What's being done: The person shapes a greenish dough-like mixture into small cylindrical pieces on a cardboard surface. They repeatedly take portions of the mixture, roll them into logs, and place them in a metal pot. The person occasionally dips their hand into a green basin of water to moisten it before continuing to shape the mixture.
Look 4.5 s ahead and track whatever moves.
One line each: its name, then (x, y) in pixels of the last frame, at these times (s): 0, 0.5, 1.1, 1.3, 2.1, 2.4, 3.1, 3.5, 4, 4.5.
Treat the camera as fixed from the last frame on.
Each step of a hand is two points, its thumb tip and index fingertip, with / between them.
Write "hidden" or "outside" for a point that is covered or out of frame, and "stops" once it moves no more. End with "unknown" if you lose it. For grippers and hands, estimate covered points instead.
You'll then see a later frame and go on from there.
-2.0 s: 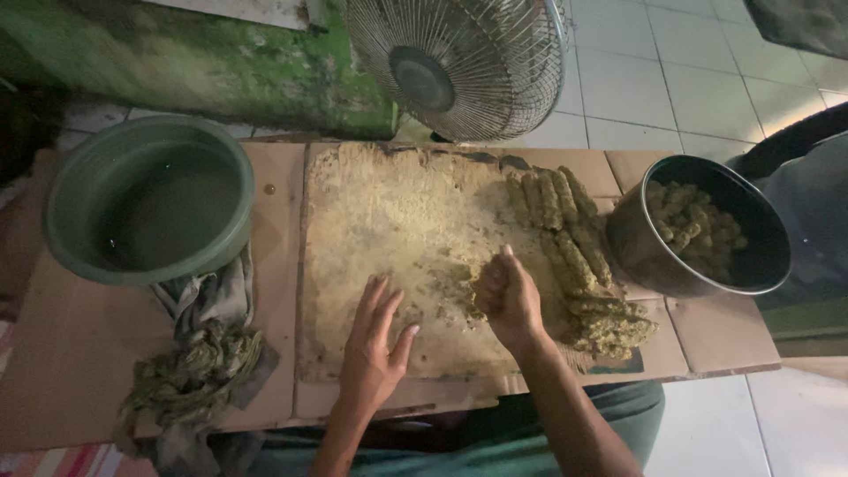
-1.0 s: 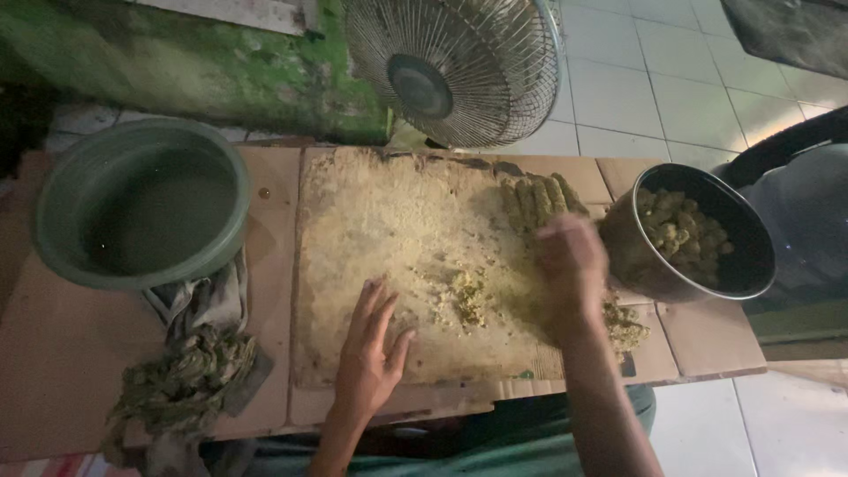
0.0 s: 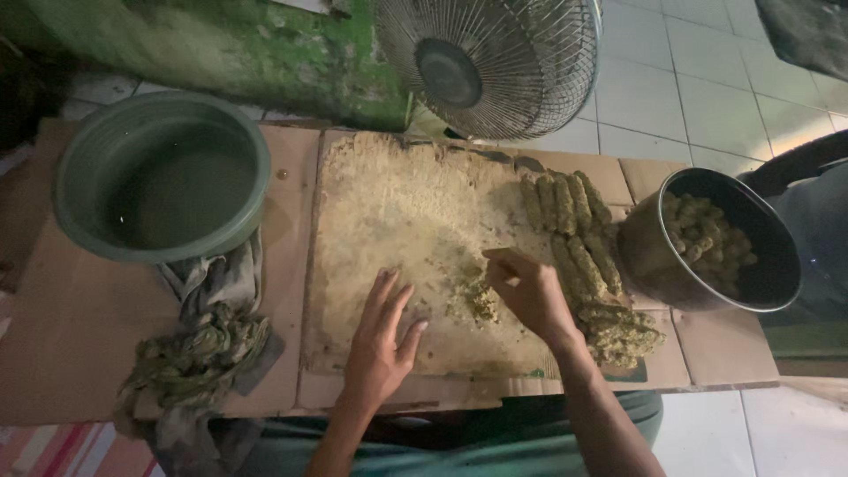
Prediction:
crumbly greenish dough lump: (478, 295) (478, 295) (478, 295) (478, 295) (478, 295) (478, 295) (486, 302) (506, 291) (484, 277) (495, 285)
right hand: (492, 273)/(486, 258) (522, 248)/(516, 281) (529, 259)/(517, 282) (538, 255)/(530, 287) (477, 271)/(470, 246) (476, 282)/(454, 264) (505, 327)/(483, 316) (520, 294)/(514, 271) (493, 259)/(482, 271) (512, 249)/(510, 284)

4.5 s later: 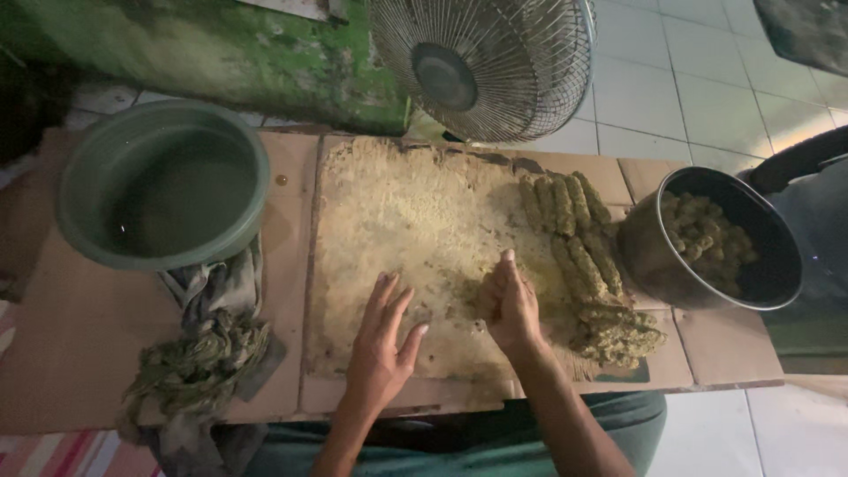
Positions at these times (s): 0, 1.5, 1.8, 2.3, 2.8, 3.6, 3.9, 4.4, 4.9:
bunch of greenish dough logs: (562, 205) (562, 205) (564, 202) (563, 204) (483, 226) (469, 239) stops
right hand: (511, 250)/(510, 286) (704, 218)/(648, 200) (551, 199)/(604, 165) (537, 183)/(569, 172) (461, 234)/(446, 191) (463, 301)/(457, 275) (501, 302)/(506, 285) (467, 315)/(473, 294) (499, 324)/(499, 307)

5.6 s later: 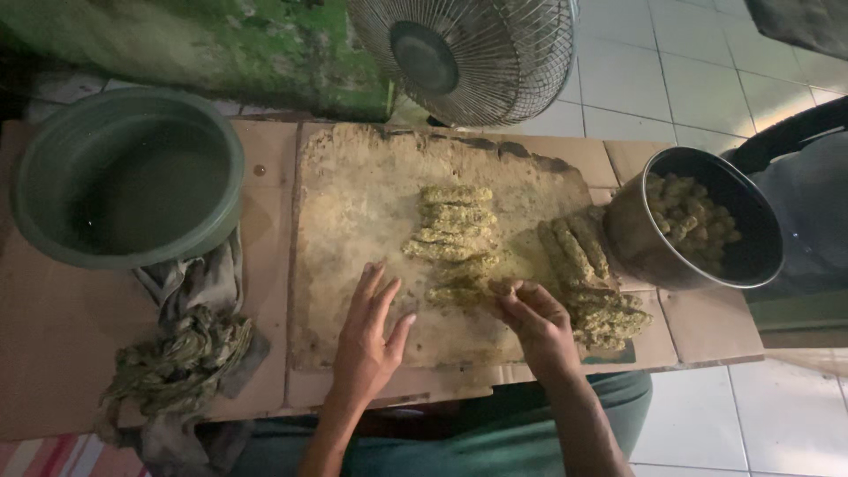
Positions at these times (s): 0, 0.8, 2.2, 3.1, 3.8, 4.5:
right hand: (512, 298)/(503, 286) (531, 263)/(522, 295) (477, 313)/(474, 296) (525, 278)/(516, 296) (659, 235)/(628, 219) (473, 313)/(474, 294)

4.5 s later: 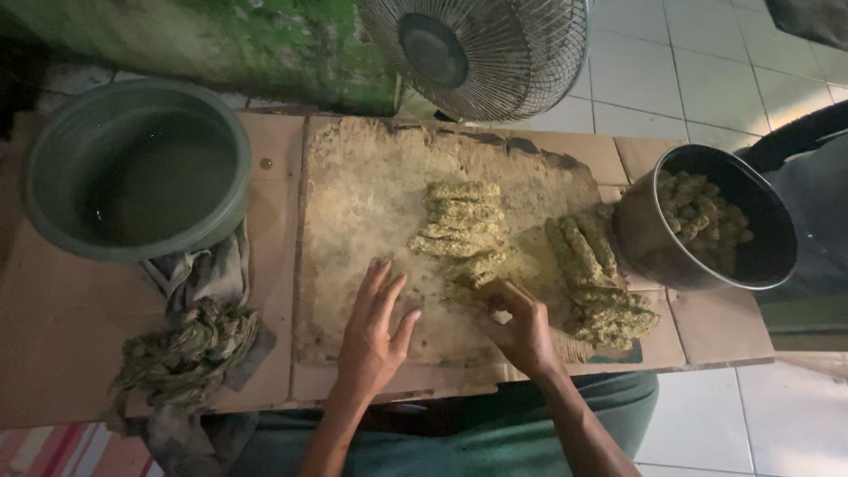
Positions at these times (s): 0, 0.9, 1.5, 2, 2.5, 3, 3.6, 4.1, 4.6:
small greenish dough piece: hidden hidden (488, 283) (508, 280) (512, 284) (522, 283) hidden hidden (677, 300)
right hand: (479, 311)/(480, 291) (498, 277)/(494, 267) (497, 297)/(487, 285) (529, 282)/(512, 268) (522, 266)/(509, 279) (536, 261)/(528, 290) (662, 254)/(611, 235) (475, 312)/(476, 290) (487, 308)/(487, 292)

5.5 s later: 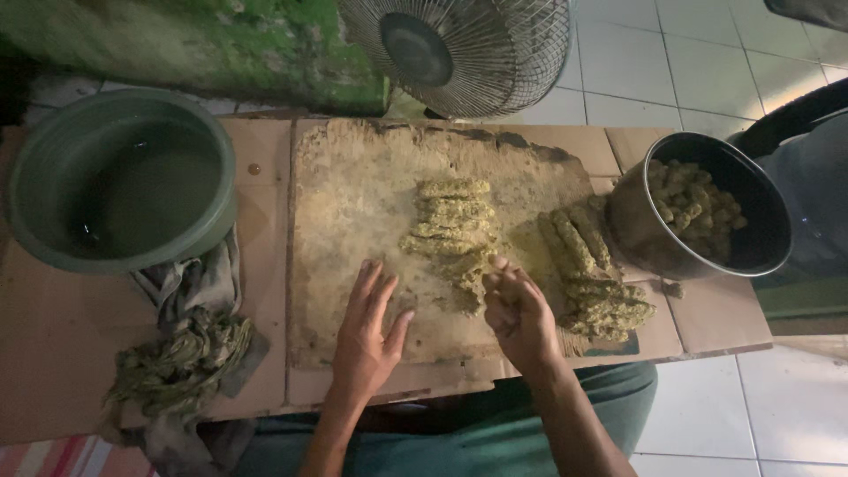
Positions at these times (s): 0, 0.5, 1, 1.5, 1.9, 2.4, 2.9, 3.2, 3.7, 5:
right hand: (502, 279)/(500, 278) (534, 261)/(521, 284) (475, 308)/(477, 286) (469, 303)/(471, 284) (490, 295)/(489, 273) (518, 260)/(513, 293) (532, 257)/(514, 283) (511, 277)/(509, 270) (556, 252)/(541, 277) (451, 310)/(445, 294)

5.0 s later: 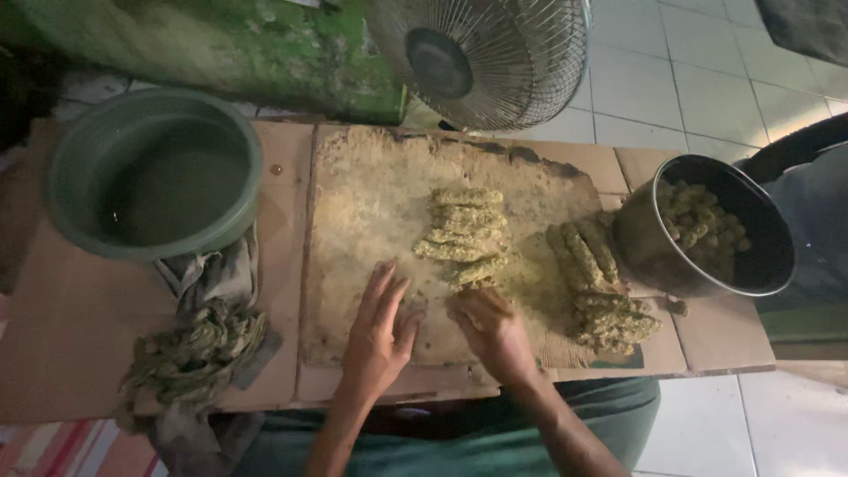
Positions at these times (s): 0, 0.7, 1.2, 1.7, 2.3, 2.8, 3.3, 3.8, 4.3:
right hand: (460, 316)/(454, 299) (513, 274)/(509, 289) (536, 270)/(525, 292) (563, 260)/(547, 270) (501, 276)/(491, 252) (481, 297)/(482, 274) (516, 283)/(507, 270) (518, 266)/(512, 295) (529, 256)/(521, 285)

